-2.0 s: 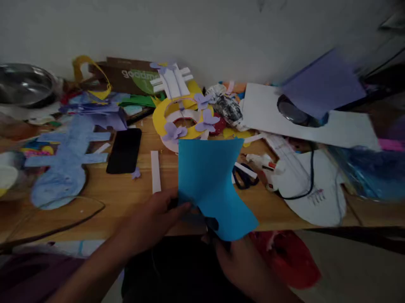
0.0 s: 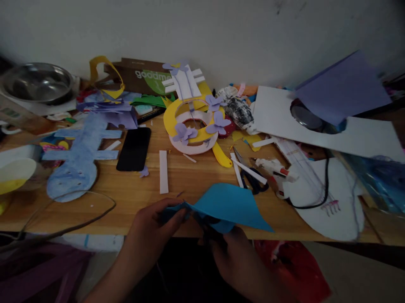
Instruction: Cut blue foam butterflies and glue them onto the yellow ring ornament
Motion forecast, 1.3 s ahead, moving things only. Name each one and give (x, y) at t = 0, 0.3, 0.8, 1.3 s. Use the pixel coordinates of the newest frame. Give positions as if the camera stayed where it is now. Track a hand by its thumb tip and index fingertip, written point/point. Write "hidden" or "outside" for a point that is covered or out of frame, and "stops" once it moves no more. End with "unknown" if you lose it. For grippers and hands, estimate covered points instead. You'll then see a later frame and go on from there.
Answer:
blue foam sheet: (227, 206) (217, 199) (216, 196) (216, 199)
left hand: (187, 210)/(186, 206) (181, 209)/(184, 208) (179, 206)/(181, 206) (183, 209)/(186, 211)
right hand: (211, 240)/(196, 226) (205, 239)/(194, 218) (199, 243)/(192, 225) (207, 240)/(194, 222)

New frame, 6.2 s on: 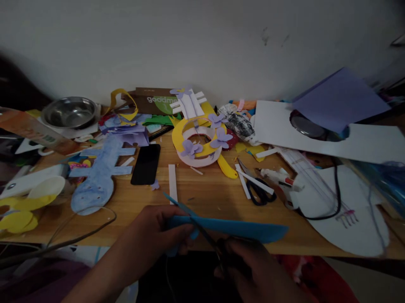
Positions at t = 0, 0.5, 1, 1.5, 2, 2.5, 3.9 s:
blue foam sheet: (231, 227) (234, 233) (204, 200) (210, 199) stops
small black-handled scissors: (216, 247) (219, 250) (215, 197) (222, 203) (226, 201) stops
blue foam butterfly: (180, 238) (182, 238) (164, 231) (189, 215) (150, 220) (152, 220) (152, 228)
black smartphone: (146, 164) (146, 164) (146, 164) (146, 164) (143, 165) (144, 155) (150, 164)
left hand: (194, 226)/(193, 233) (197, 236)/(197, 243) (169, 220)/(158, 231) (186, 212)/(190, 206) (143, 211)/(143, 219) (144, 211)/(147, 214) (159, 252)/(160, 235)
right hand: (227, 269)/(211, 257) (226, 268)/(210, 248) (219, 205)/(211, 202) (234, 205)/(232, 211) (132, 181)/(148, 162) (131, 168)/(150, 151) (157, 189)/(155, 187)

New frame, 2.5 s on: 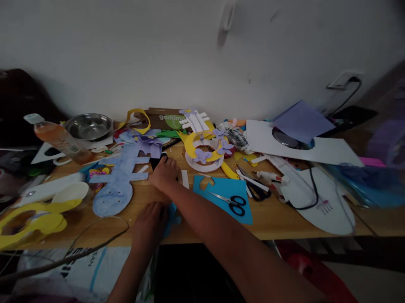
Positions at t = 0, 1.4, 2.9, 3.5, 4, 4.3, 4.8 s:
blue foam butterfly: (171, 218) (172, 224) (229, 209) (224, 212) stops
white hot glue gun: (272, 178) (272, 178) (261, 214) (249, 210) (247, 209) (247, 207) (245, 205)
black smartphone: (158, 162) (164, 170) stops
left hand: (164, 209)/(166, 213) (181, 246)/(181, 230) (247, 250)/(238, 216) (245, 248)/(238, 215) (241, 244)/(238, 215) (233, 238)/(238, 216) (229, 237)/(238, 216)
right hand: (149, 173)/(165, 158) (176, 189)/(172, 188) (264, 219)/(256, 213) (252, 216)/(249, 210) (252, 215)/(249, 211) (251, 213)/(251, 211) (249, 211)/(252, 209)

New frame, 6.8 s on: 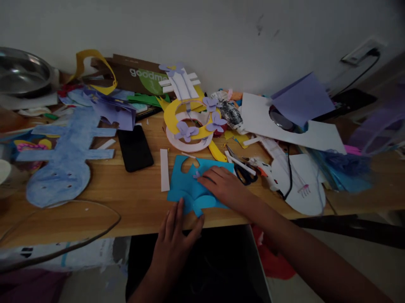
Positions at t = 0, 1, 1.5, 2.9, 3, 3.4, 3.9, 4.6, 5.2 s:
small purple butterfly: (197, 174) (197, 193) (193, 208) stops
left hand: (193, 233)/(204, 215) (195, 233)/(203, 215) (197, 233)/(201, 215) (196, 233)/(201, 217) (196, 233)/(201, 217) (194, 232)/(201, 217) (196, 233)/(202, 216) (166, 231)/(174, 212) (159, 179)/(155, 169)
right hand: (205, 185)/(199, 181) (209, 199)/(199, 197) (205, 214)/(197, 212) (205, 215)/(195, 211) (204, 215)/(195, 211) (201, 214)/(194, 209) (202, 211)/(192, 206) (273, 204)/(275, 199) (268, 179)/(270, 179)

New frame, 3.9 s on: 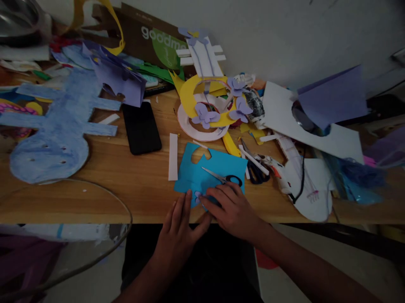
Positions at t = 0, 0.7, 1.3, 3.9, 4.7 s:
blue foam sheet: (209, 173) (209, 173) (209, 173) (214, 175) (230, 178)
small black-handled scissors: (225, 179) (225, 179) (225, 179) (275, 203) (284, 206)
blue foam butterfly: (196, 199) (171, 185) stops
small purple butterfly: (198, 198) (161, 185) stops
white hot glue gun: (278, 173) (278, 173) (277, 170) (297, 175) (297, 175)
left hand: (199, 225)/(209, 210) (170, 222)/(182, 204) (169, 166)/(163, 154) (232, 219)/(240, 199) (218, 216)/(234, 202)
right hand: (210, 206)/(200, 199) (287, 207)/(287, 202) (282, 180)/(281, 180) (280, 207)/(271, 199) (289, 216)/(283, 209)

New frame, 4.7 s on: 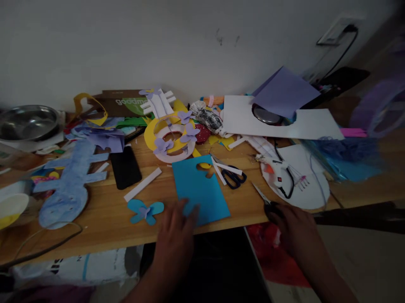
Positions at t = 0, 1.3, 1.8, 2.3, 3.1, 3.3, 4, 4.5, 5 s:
blue foam sheet: (200, 190) (197, 211) (196, 195) (191, 192) (196, 185) (195, 184) (199, 184) (208, 179) (216, 174)
small black-handled scissors: (268, 205) (240, 222) (233, 251) (229, 233) (230, 228) (230, 227) (232, 230) (231, 225) (231, 217)
left hand: (189, 227)/(203, 212) (209, 235)/(208, 227) (203, 217)/(208, 240) (208, 218)/(206, 230) (215, 208)/(215, 236) (216, 209)/(215, 236) (213, 209)/(209, 239) (209, 207)/(201, 236) (200, 203)/(197, 221)
right hand: (274, 214)/(271, 208) (224, 227)/(231, 227) (234, 260)/(238, 269) (229, 244)/(227, 245) (229, 237)/(223, 229) (229, 236)/(223, 232) (233, 240)/(228, 236) (232, 233)/(230, 235) (233, 229)/(228, 225)

